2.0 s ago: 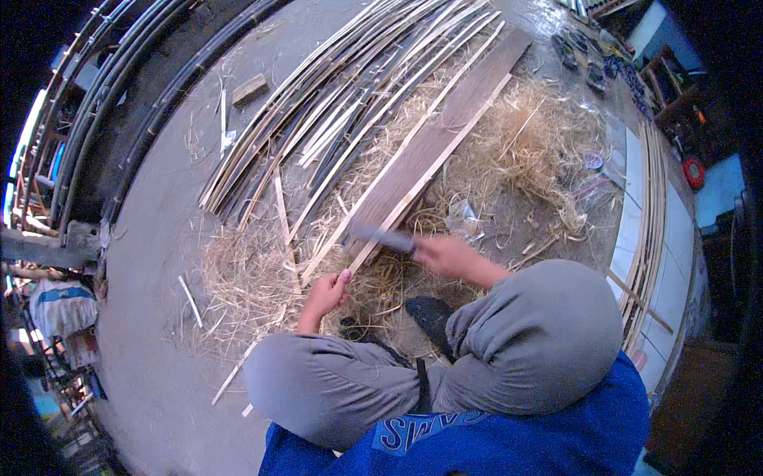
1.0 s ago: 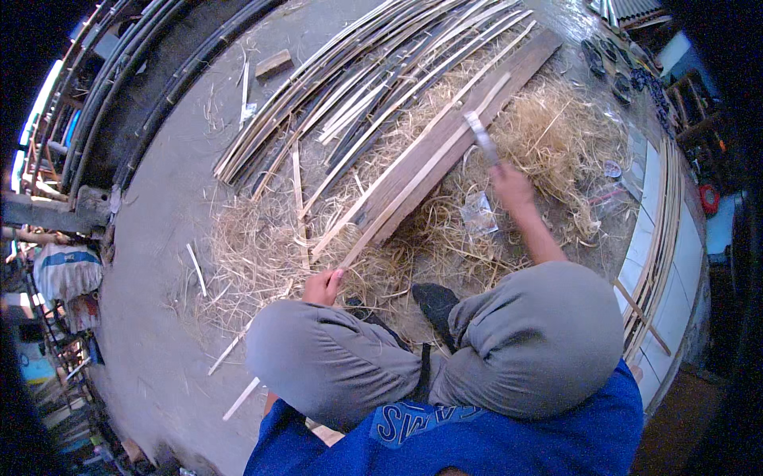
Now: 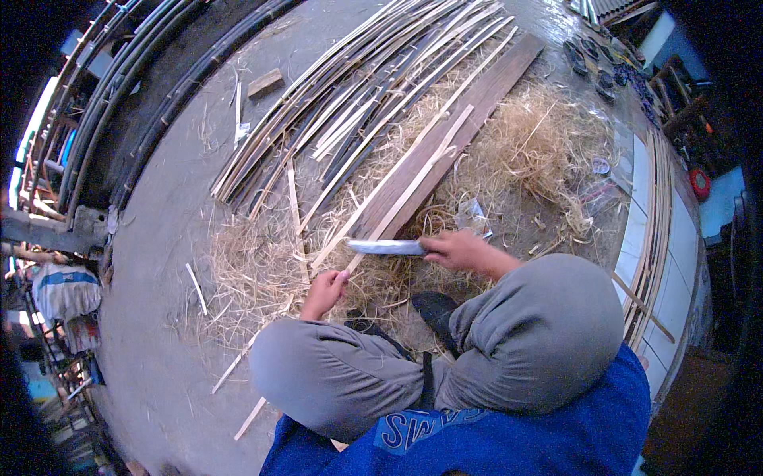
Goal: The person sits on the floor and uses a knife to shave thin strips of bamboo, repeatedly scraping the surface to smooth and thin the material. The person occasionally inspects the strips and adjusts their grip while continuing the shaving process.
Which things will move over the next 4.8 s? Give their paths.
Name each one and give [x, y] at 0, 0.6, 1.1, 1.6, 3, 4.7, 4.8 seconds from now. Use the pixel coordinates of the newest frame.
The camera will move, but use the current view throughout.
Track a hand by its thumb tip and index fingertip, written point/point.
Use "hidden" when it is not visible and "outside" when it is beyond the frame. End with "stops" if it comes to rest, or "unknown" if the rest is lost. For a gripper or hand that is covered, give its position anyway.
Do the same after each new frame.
large knife: [399, 248] [485, 148] [430, 191] [408, 227] [419, 213] [444, 175] [446, 169]
pale bamboo strip: [358, 259] [355, 267] [355, 268] [358, 263] [358, 266] [348, 283] [346, 290]
left hand: [345, 271]/[346, 282] [340, 294]/[333, 298] [343, 281]/[345, 300] [345, 272]/[351, 285] [355, 276]/[353, 279] [341, 283]/[347, 301] [340, 293]/[342, 312]
right hand: [435, 241]/[435, 230] [494, 173]/[498, 173] [447, 213]/[451, 206] [446, 221]/[446, 213] [439, 237]/[440, 230] [459, 204]/[461, 196] [462, 190]/[465, 185]

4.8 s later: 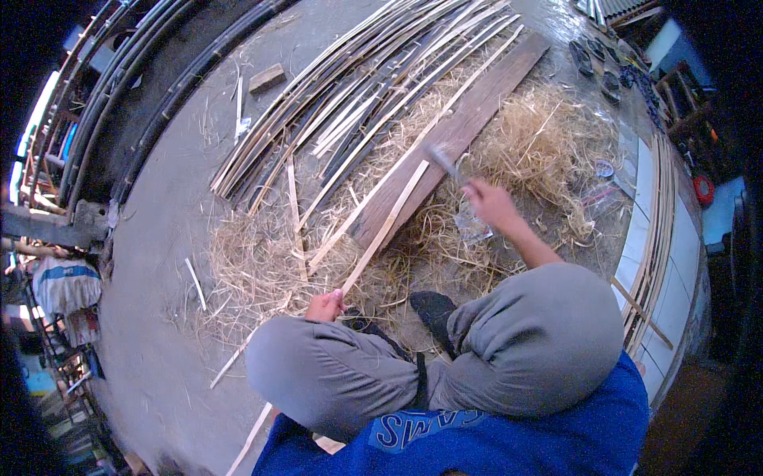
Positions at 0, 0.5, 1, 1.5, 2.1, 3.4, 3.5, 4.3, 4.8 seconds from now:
large knife: [449, 168] [415, 225] [410, 231] [383, 261] [441, 177] [446, 168] [433, 201] [430, 198] [443, 239]
pale bamboo strip: [346, 288] [345, 290] [357, 271] [356, 270] [352, 281] [347, 279] [354, 277] [327, 314] [299, 315]
left hand: [339, 291]/[341, 309] [339, 294]/[344, 312] [357, 278]/[352, 280] [356, 271]/[357, 283] [346, 283]/[352, 303] [349, 284]/[349, 282] [359, 282]/[354, 280] [322, 333]/[318, 331] [313, 194]/[311, 187]
right hand: [466, 190]/[468, 185] [445, 242]/[444, 228] [434, 253]/[435, 239] [430, 241]/[427, 227] [458, 202]/[464, 199] [468, 196]/[468, 185] [455, 225]/[458, 214] [453, 224]/[455, 208] [443, 235]/[443, 231]

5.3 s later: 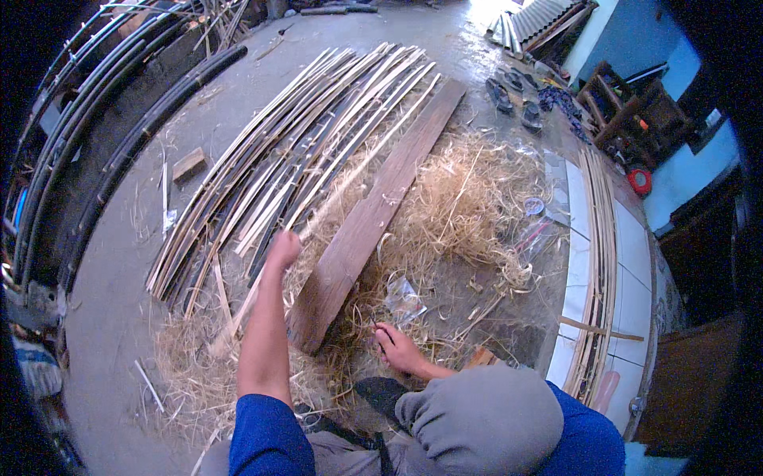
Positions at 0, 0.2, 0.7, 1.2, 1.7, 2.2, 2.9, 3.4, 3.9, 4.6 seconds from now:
large knife: [379, 330] [384, 334] [327, 317] [317, 391] [386, 302] [359, 284] [338, 302] [348, 305] [437, 215] [393, 242]
bamboo strip with dark back: [314, 223] [298, 182] [357, 233] [353, 239] [338, 261] [331, 285] [324, 305] [328, 319] [307, 341] [301, 353]
left hand: [297, 237]/[294, 242] [299, 187]/[289, 191] [368, 229]/[364, 234] [371, 223]/[364, 229] [289, 300]/[268, 303] [296, 347]/[305, 361] [284, 370]/[291, 387] [286, 385]/[291, 392] [271, 395]/[275, 401] [265, 403]/[272, 412]
right hand: [378, 333]/[375, 328] [376, 345]/[382, 332] [371, 351]/[364, 336] [365, 391]/[353, 374] [389, 318]/[390, 322] [384, 312]/[385, 293] [367, 321]/[366, 305] [387, 317]/[382, 303] [439, 238]/[443, 234] [413, 265]/[416, 252]

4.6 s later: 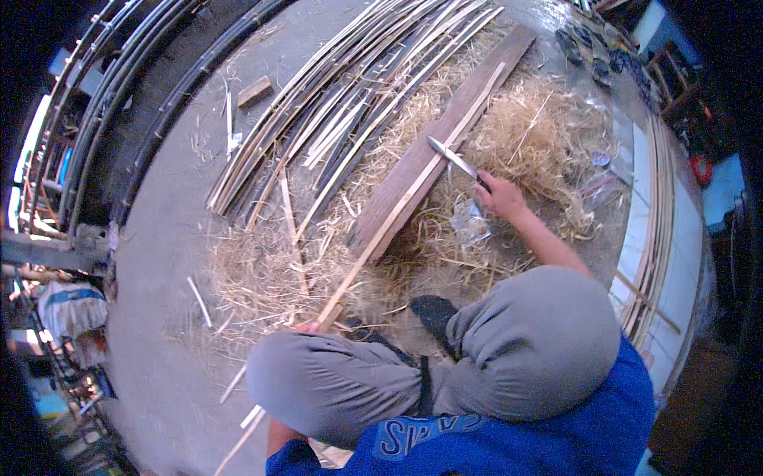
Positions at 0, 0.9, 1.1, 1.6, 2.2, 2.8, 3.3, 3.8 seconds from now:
large knife: [459, 163] [438, 190] [440, 173] [452, 160] [482, 155] [473, 153] [465, 156] [429, 185]
bamboo strip with dark back: [360, 262] [364, 268] [349, 277] [347, 291] [344, 301] [348, 285] [348, 291] [346, 275]
left hand: [315, 319]/[320, 330] [337, 299]/[339, 315] [329, 310]/[332, 321] [329, 309]/[331, 322] [325, 327]/[326, 340] [344, 298]/[337, 301] [340, 303]/[339, 311] [348, 284]/[341, 288]
right hand: [477, 188]/[481, 175] [457, 214]/[458, 202] [458, 201]/[462, 191] [468, 184]/[471, 176] [487, 175]/[492, 170] [481, 175]/[487, 169] [478, 184]/[484, 178] [448, 213]/[454, 199]

